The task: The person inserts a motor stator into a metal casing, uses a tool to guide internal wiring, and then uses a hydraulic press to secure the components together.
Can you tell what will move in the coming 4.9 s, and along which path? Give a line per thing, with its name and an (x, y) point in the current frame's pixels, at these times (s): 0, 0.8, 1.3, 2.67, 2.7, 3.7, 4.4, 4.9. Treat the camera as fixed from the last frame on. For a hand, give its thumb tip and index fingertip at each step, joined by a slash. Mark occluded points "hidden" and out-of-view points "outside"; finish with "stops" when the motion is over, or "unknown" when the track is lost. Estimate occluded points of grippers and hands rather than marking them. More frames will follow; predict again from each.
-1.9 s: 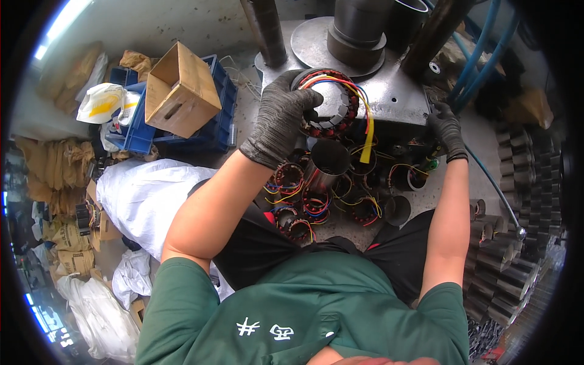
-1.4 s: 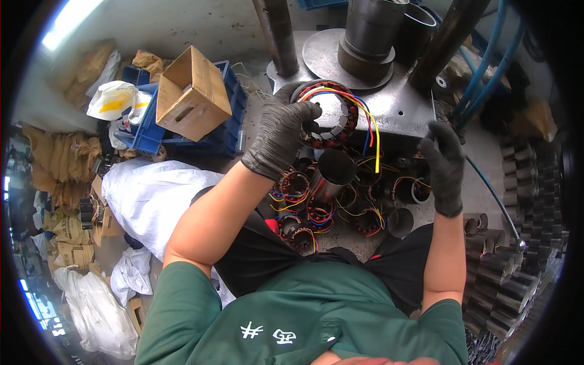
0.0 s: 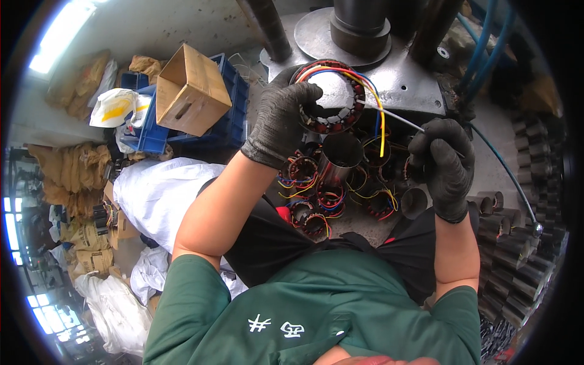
motor stator with coloured wires: (329, 96) (338, 89) (342, 94) (335, 89) (335, 89) (344, 98) (342, 96) (336, 93)
thin metal rod tool: (400, 120) (372, 139) (377, 137) (369, 132) (368, 132) (376, 143) (371, 141) (419, 99)
left hand: (318, 92)/(324, 74) (322, 94)/(321, 59) (327, 98)/(328, 65) (317, 91)/(324, 64) (316, 91)/(323, 64) (343, 103)/(328, 64) (341, 105)/(327, 66) (323, 95)/(324, 64)
right hand: (440, 144)/(427, 128) (412, 151)/(399, 148) (412, 138)/(399, 135) (413, 134)/(395, 132) (413, 135)/(395, 131) (413, 156)/(399, 147) (408, 154)/(394, 145) (465, 151)/(449, 134)

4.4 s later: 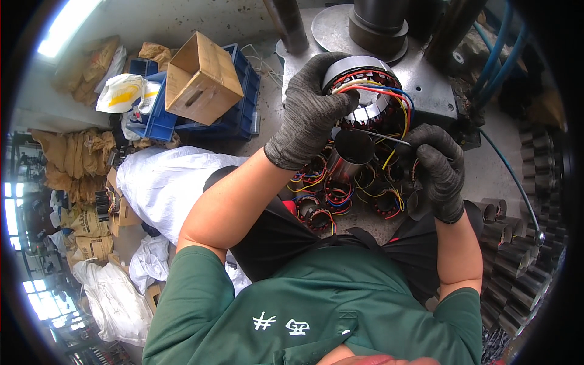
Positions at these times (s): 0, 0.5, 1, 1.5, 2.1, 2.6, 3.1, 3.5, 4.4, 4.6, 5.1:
motor stator with coloured wires: (361, 91) (355, 88) (354, 87) (350, 91) (383, 105) (411, 127) (413, 120) (406, 130) (441, 17) outside outside
thin metal rod tool: (388, 138) (434, 101) (458, 80) (446, 79) hidden hidden hidden hidden hidden hidden hidden
left hand: (361, 100)/(348, 60) (343, 88)/(344, 58) (343, 89)/(340, 57) (326, 95)/(339, 74) (360, 98)/(387, 98) (382, 107)/(385, 92) (393, 129)/(404, 108) (402, 139)/(408, 122) (427, 45)/(432, 8) outside outside
right hand: (423, 153)/(410, 143) (478, 154)/(464, 137) (469, 98)/(463, 93) (448, 94)/(448, 85) (384, 135)/(396, 87) (447, 156)/(411, 102) (458, 130)/(406, 105) (446, 147)/(401, 120) (482, 109)/(429, 90) (464, 102)/(418, 90) (441, 105)/(405, 98)

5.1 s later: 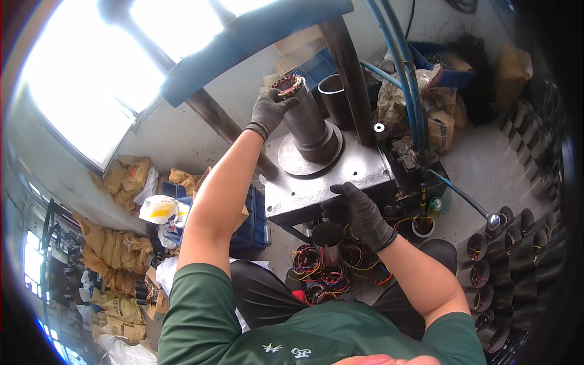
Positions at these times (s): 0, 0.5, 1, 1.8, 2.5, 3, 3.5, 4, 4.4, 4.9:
shiny cylindrical metal casing: (328, 243) (328, 243) (328, 243) (331, 240) (316, 216) (248, 87) (272, 68) (280, 70) (273, 75) (273, 75)
blue press lever with metal knob: (461, 193) (461, 193) (461, 193) (460, 177) (451, 153) (453, 155) (459, 160) (459, 160) (459, 168) (452, 194)
left hand: (294, 100)/(287, 95) (300, 99)/(289, 95) (305, 99)/(292, 91) (331, 249)/(325, 233) (300, 228)/(297, 218) (231, 98)/(229, 101) (257, 54)/(252, 61) (267, 55)/(258, 63) (282, 92)/(262, 80) (315, 171)/(306, 157)
right hand: (348, 183)/(330, 190) (343, 189)/(331, 202) (348, 189)/(337, 189) (493, 177)/(494, 164) (484, 111)/(490, 98) (482, 110)/(482, 102) (479, 103)/(479, 108) (482, 106)/(479, 102) (477, 142)/(481, 139) (467, 244)/(470, 238)

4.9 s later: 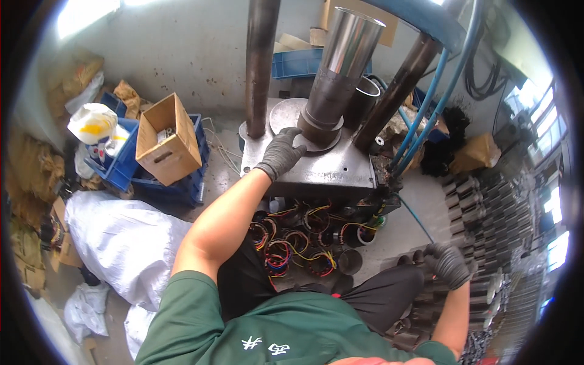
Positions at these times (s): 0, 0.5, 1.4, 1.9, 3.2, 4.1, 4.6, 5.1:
left hand: (306, 150)/(300, 131) (309, 149)/(304, 134) (307, 160)/(304, 150) (307, 162)/(304, 152) (304, 165)/(303, 154) stops
right hand: (426, 260)/(426, 257) (420, 269)/(420, 266) (423, 267)/(424, 265) (443, 242)/(442, 233) (431, 262)/(427, 257) (423, 268)/(420, 262) (425, 269)/(419, 263) (433, 258)/(427, 250)

